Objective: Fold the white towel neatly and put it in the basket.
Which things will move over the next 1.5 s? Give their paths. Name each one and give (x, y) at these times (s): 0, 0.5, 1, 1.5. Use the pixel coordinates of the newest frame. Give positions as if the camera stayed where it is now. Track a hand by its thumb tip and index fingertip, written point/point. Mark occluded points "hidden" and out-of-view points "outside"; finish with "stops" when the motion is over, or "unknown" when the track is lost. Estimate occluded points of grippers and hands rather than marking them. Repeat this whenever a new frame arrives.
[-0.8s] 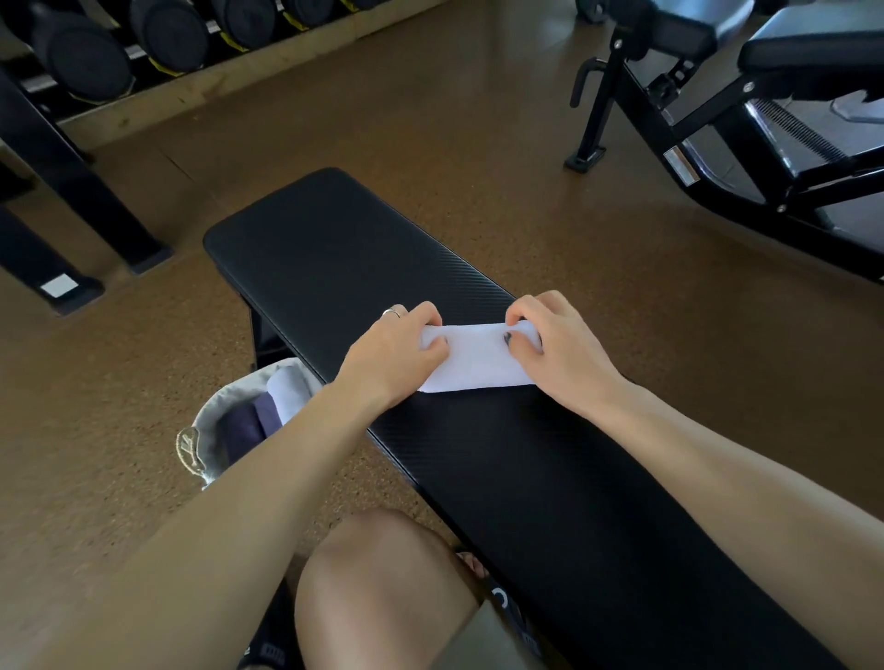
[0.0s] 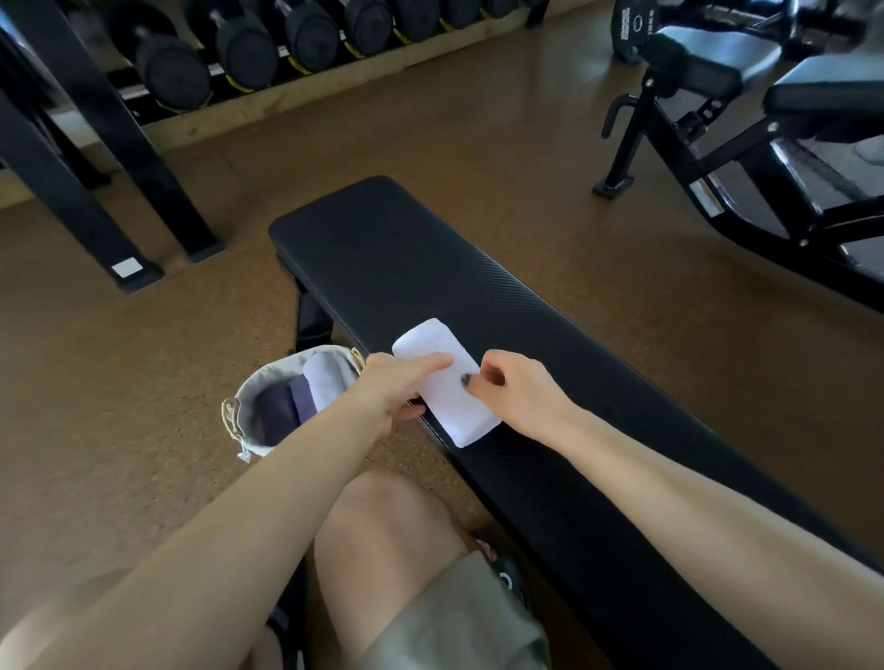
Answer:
folded white towel: (446, 383) (268, 365) (268, 387) (289, 405)
left hand: (451, 355)/(417, 362) (275, 342)/(278, 357) (273, 371)/(256, 378) (291, 392)/(270, 402)
right hand: (467, 374)/(495, 388) (280, 363)/(303, 359) (276, 385)/(278, 376) (294, 396)/(297, 386)

